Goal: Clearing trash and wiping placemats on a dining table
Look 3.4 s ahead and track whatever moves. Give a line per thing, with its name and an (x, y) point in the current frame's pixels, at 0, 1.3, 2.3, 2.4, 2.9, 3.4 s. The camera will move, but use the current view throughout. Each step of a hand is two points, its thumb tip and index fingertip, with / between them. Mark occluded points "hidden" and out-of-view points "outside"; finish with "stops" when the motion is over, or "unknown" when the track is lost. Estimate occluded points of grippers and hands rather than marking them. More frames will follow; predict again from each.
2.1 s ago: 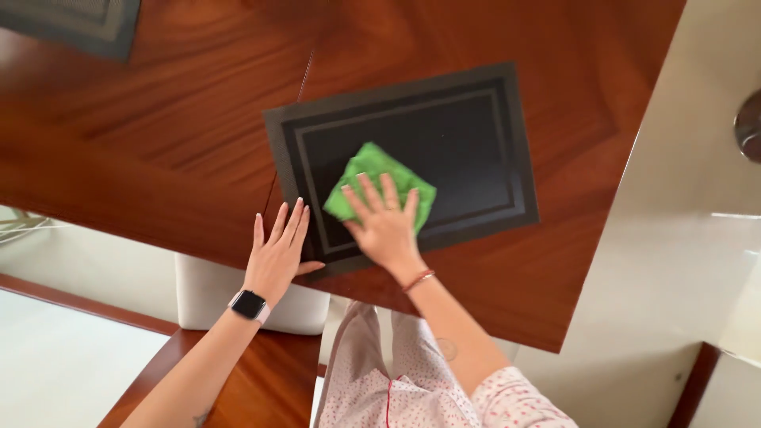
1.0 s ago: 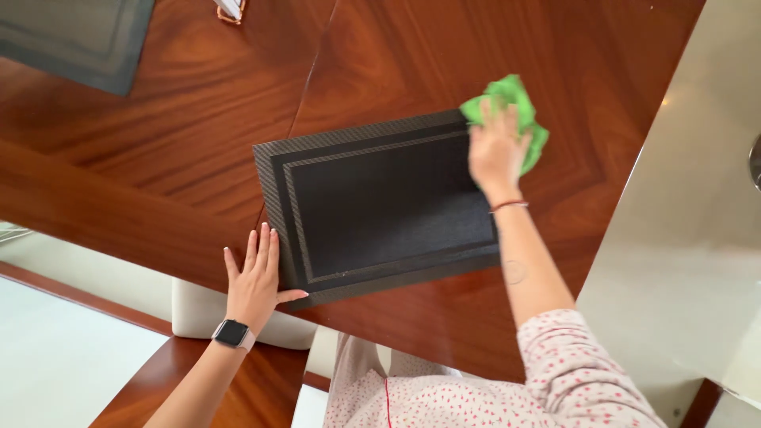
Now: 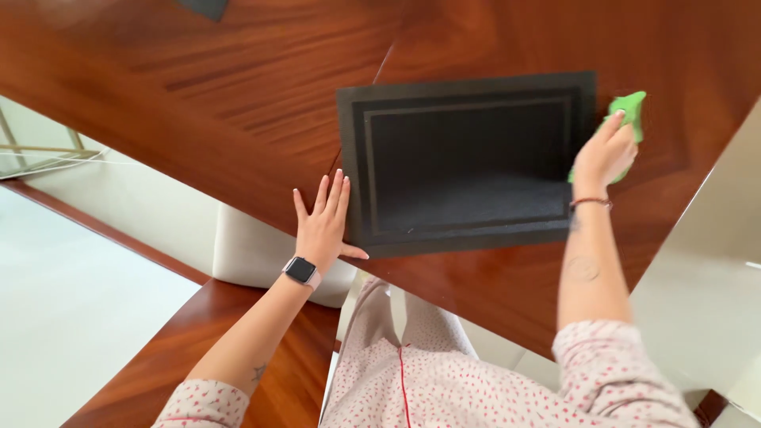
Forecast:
green cleaning cloth: (621, 128) (563, 99) (475, 174) (380, 190) (556, 81) (372, 173)
right hand: (599, 121)/(596, 128) (529, 103)/(546, 76) (432, 179)/(462, 164) (355, 198)/(367, 173) (507, 90)/(530, 61) (341, 199)/(339, 175)

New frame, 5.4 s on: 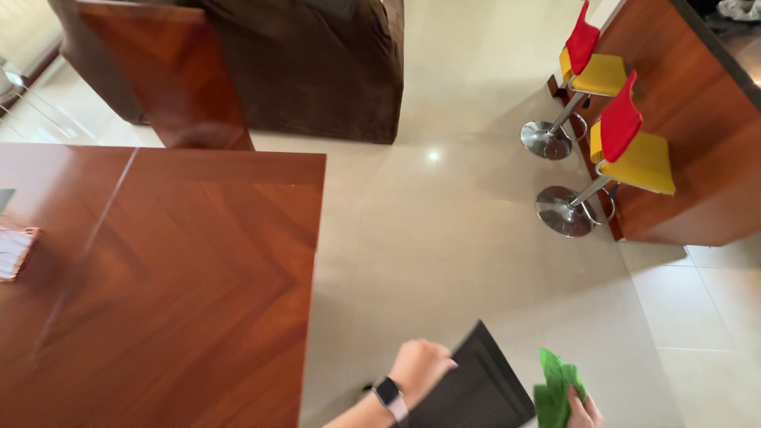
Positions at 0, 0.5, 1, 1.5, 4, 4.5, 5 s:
green cleaning cloth: hidden (553, 219) (502, 106) (430, 55) hidden hidden hidden
dark gray placemat: (473, 390) (423, 180) (364, 91) outside hidden hidden hidden
left hand: (442, 372)/(439, 386) (404, 172)/(406, 173) (352, 75)/(352, 76) outside (120, 22)/(121, 35) (34, 65)/(28, 77) outside

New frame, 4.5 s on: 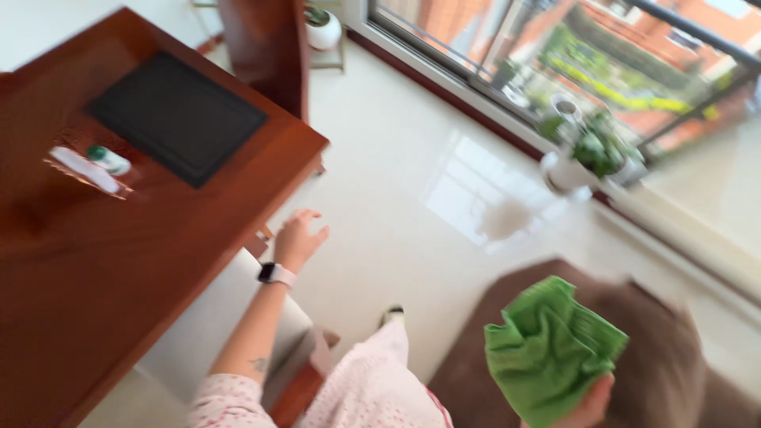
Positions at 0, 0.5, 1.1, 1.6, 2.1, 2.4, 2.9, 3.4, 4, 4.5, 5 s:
green cleaning cloth: hidden hidden (295, 36) (249, 138) (152, 79) (195, 115) (165, 149) (206, 164) (208, 155) (114, 107) (125, 94)
left hand: (332, 231)/(323, 220) (326, 167)/(315, 165) (295, 131)/(280, 140) (281, 138)/(258, 152) (274, 123)/(244, 150) (274, 123)/(244, 151) (275, 123)/(246, 153) (277, 124)/(245, 153) (268, 138)/(237, 171) (263, 136)/(227, 168) (142, 121)/(117, 115)

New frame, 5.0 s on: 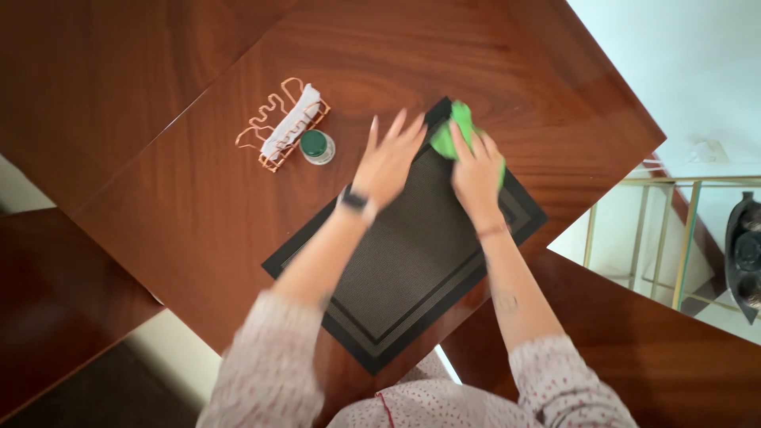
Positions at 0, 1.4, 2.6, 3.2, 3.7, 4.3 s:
green cleaning cloth: (464, 140) (498, 168) (303, 263) (314, 279) (357, 292) (508, 205)
left hand: (412, 161)/(422, 130) (430, 156)/(447, 95) (328, 322)/(270, 286) (323, 327)/(275, 287) (352, 345)/(304, 296) (358, 346)/(306, 293)
right hand: (462, 156)/(450, 127) (488, 174)/(478, 150) (289, 273)/(283, 257) (304, 287)/(287, 268) (346, 303)/(341, 284) (492, 205)/(499, 188)

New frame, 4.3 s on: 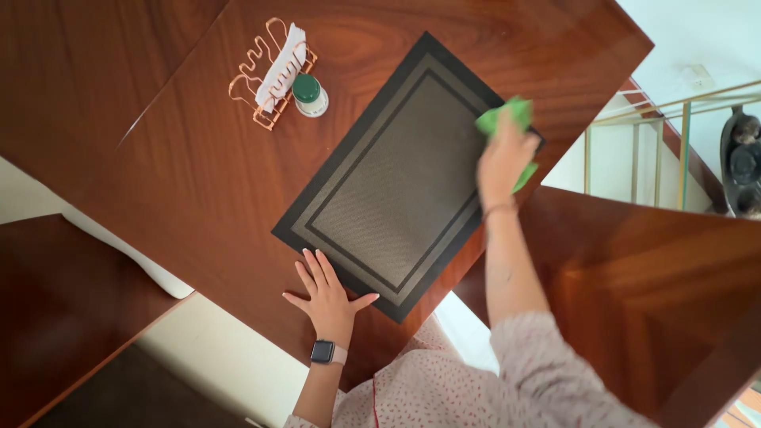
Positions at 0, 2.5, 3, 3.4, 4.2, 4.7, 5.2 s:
green cleaning cloth: (508, 137) outside outside outside outside outside outside
dark gray placemat: (407, 178) outside outside outside outside outside outside
left hand: (378, 300)/(319, 253) outside outside outside outside outside outside
right hand: (492, 140)/(496, 120) outside outside outside outside outside outside

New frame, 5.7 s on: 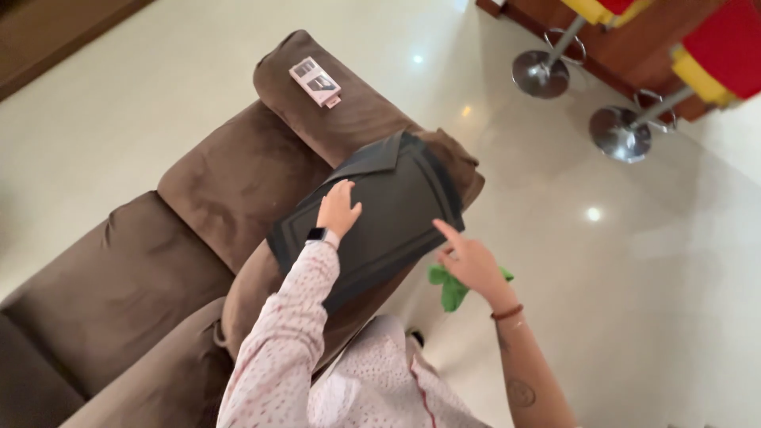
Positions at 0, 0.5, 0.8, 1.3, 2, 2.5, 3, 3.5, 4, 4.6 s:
green cleaning cloth: (458, 284) (436, 219) (404, 131) (518, 193) (516, 205) (511, 316) (661, 301) outside outside outside
dark gray placemat: (371, 220) (374, 217) (389, 176) (422, 150) (420, 217) (500, 236) (500, 236) (500, 236) hidden hidden
left hand: (357, 207)/(351, 185) (353, 176)/(358, 163) (349, 149)/(357, 132) (357, 272)/(323, 298) (375, 331)/(363, 314) (322, 378)/(307, 371) outside outside outside outside
right hand: (440, 259)/(434, 224) (426, 196)/(414, 178) (384, 100)/(389, 106) (466, 171)/(450, 169) (481, 204)/(493, 195) (534, 353)/(541, 341) unknown

